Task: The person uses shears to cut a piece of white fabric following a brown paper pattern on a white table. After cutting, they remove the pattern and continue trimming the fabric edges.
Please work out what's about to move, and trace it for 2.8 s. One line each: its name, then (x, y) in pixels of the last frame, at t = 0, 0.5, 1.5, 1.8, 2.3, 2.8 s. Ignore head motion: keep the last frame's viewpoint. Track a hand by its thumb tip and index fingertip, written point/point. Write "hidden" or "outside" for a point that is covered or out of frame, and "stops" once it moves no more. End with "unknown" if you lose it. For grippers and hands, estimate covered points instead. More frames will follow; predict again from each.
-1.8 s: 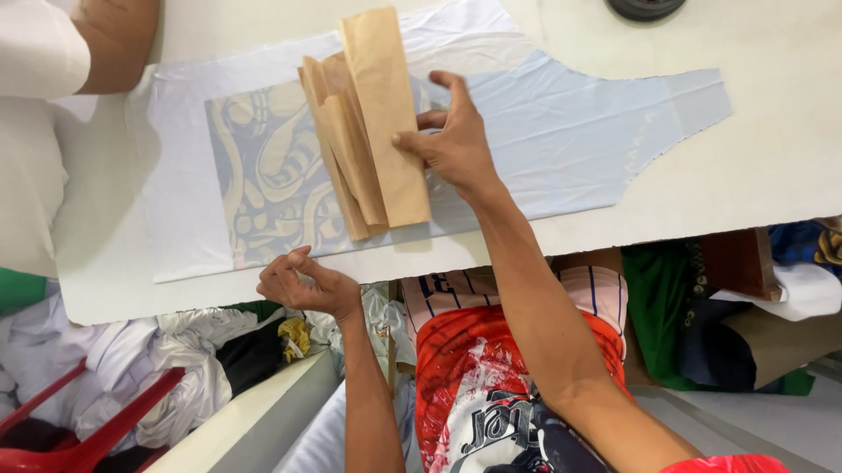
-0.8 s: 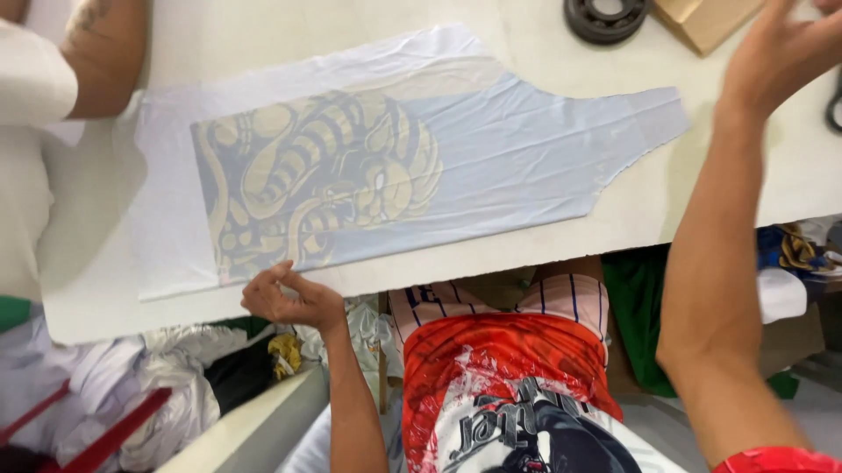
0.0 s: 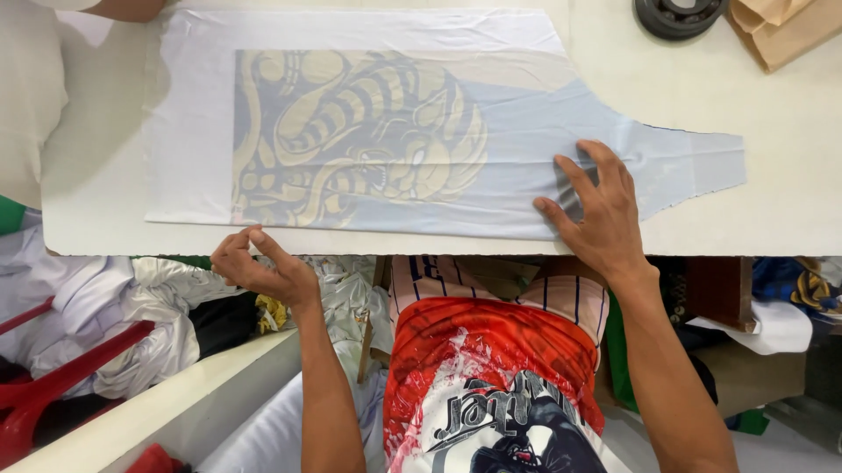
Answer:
left hand: (245, 237)/(256, 230) (164, 169)/(165, 170) (149, 145)/(157, 160) (149, 120)/(143, 132) (176, 127)/(160, 136) (135, 179)/(133, 199)
right hand: (534, 197)/(557, 161) (560, 186)/(588, 150) (580, 188)/(609, 148) (582, 186)/(609, 151) (590, 187)/(620, 151) (782, 165)/(799, 152)

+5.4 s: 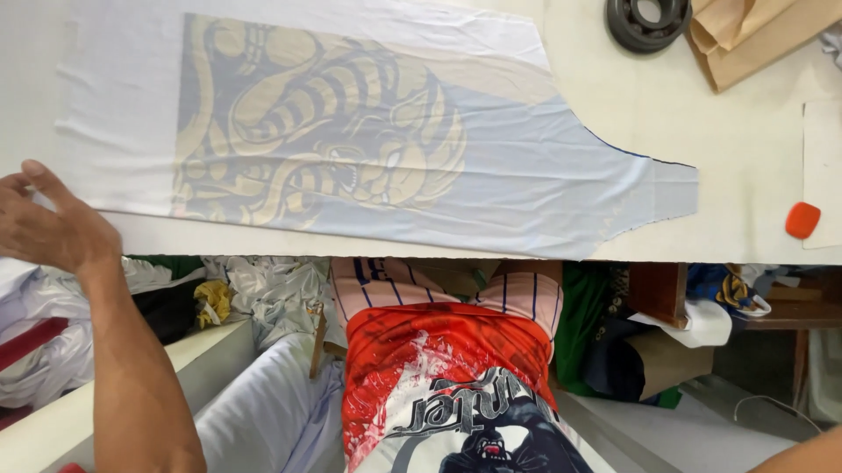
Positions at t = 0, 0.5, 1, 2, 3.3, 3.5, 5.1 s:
black tailor's shears: hidden (676, 126) (657, 96) (659, 91) (626, 80) (618, 79) (586, 68)

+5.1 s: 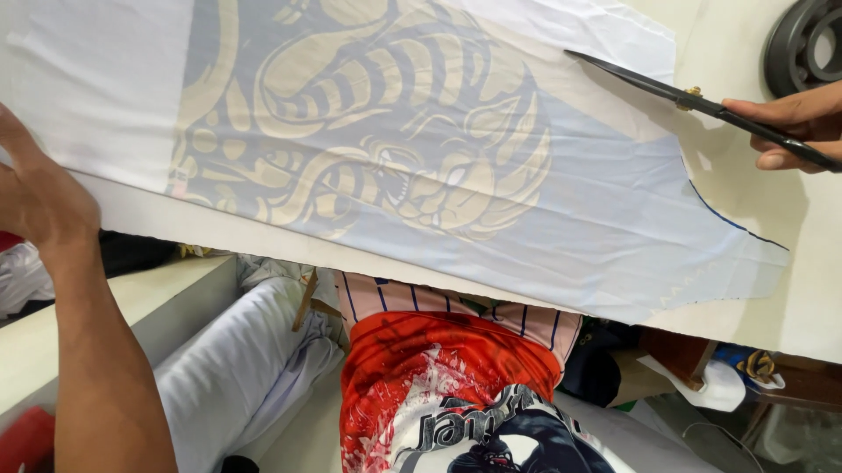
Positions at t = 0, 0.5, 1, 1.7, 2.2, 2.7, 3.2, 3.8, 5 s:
black tailor's shears: (697, 102) (684, 91) (670, 82) (642, 76) (625, 63) (607, 52) (594, 43) (575, 42) (534, 23)
right hand: (767, 170)/(721, 103) (751, 161)/(711, 94) (737, 148)/(701, 83) (702, 140)/(667, 78) (689, 125)/(648, 65) (673, 113)/(638, 55) (656, 103)/(623, 45) (643, 103)/(605, 42) (601, 77)/(560, 22)

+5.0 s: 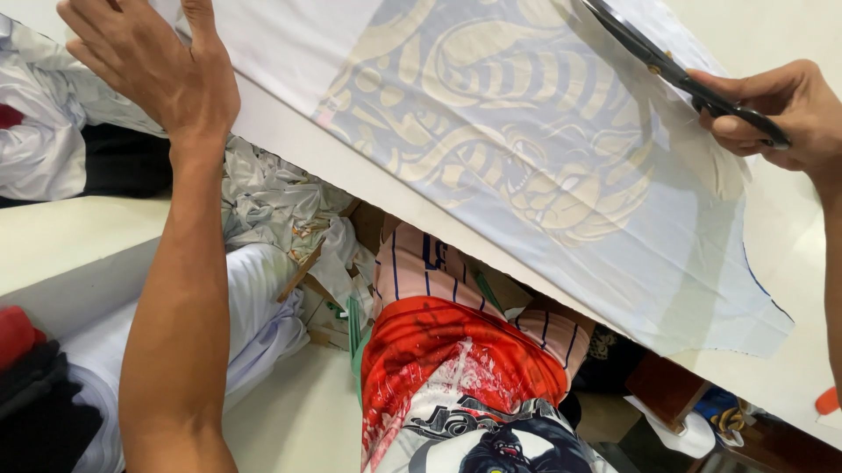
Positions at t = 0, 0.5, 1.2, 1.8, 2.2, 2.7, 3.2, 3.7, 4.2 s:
black tailor's shears: (671, 71) (651, 53) (639, 40) (623, 27) (629, 16) outside outside outside outside
right hand: (718, 132)/(692, 77) (699, 121)/(674, 63) (681, 106)/(659, 50) (660, 82)/(636, 25) (652, 49)/(622, 7) (643, 36)/(609, 25) (631, 18)/outside (601, 6)/outside outside

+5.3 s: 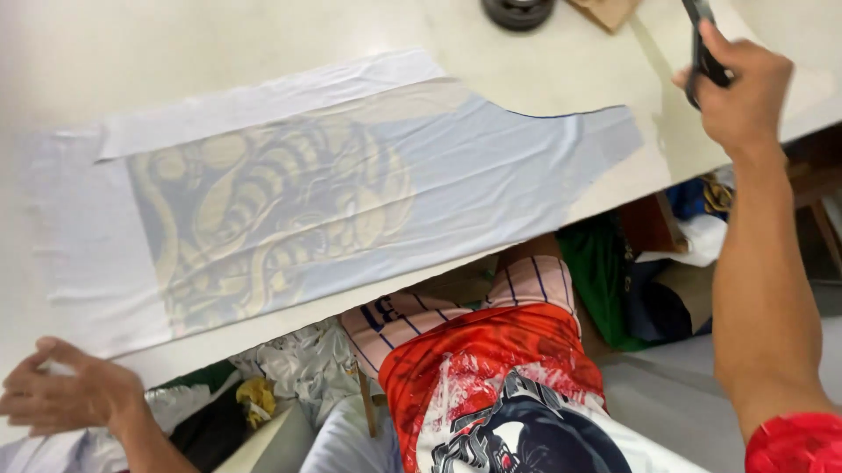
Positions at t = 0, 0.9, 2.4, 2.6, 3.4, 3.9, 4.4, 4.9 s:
white and blue printed fabric: (329, 204) (327, 193) (224, 250) (224, 250) (358, 180) (407, 171) stops
black tailor's shears: (701, 39) (658, 57) hidden hidden hidden hidden hidden hidden
left hand: (31, 342)/(38, 363) (49, 373)/(13, 406) (30, 380)/(50, 387) (34, 379)/(50, 387) (48, 367)/(57, 377) (51, 366)/(63, 381) (54, 363)/(62, 380) (65, 359)/(68, 375)
right hand: (681, 66)/(692, 39) (589, 124)/(622, 113) (325, 180)/(325, 177) (357, 179)/(384, 180) (497, 111)/(523, 111) (593, 77)/(606, 84) unknown

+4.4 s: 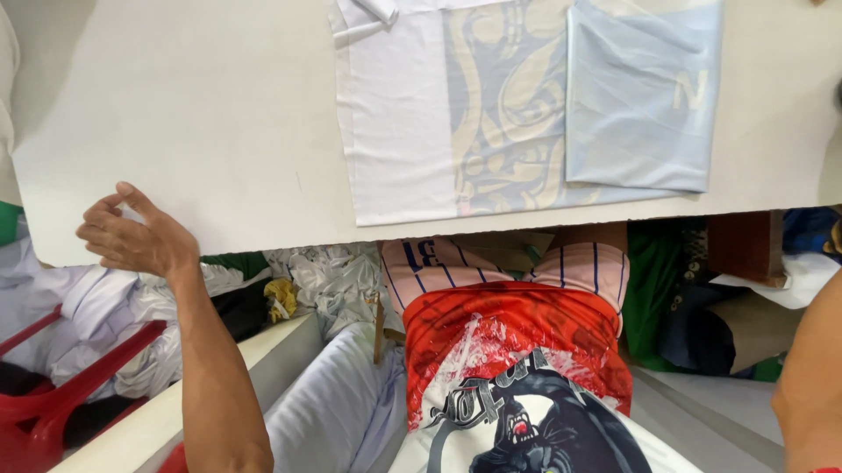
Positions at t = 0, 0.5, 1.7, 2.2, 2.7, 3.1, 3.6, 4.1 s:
white and blue printed fabric: (526, 105) (526, 105) (526, 105) (526, 105) (524, 105) (550, 78) (543, 91) (543, 91)
black tailor's shears: hidden hidden (838, 164) (833, 116) outside outside (832, 134) (813, 160)
left hand: (118, 188)/(121, 208) (128, 188)/(127, 205) (400, 94)/(373, 70) outside unknown

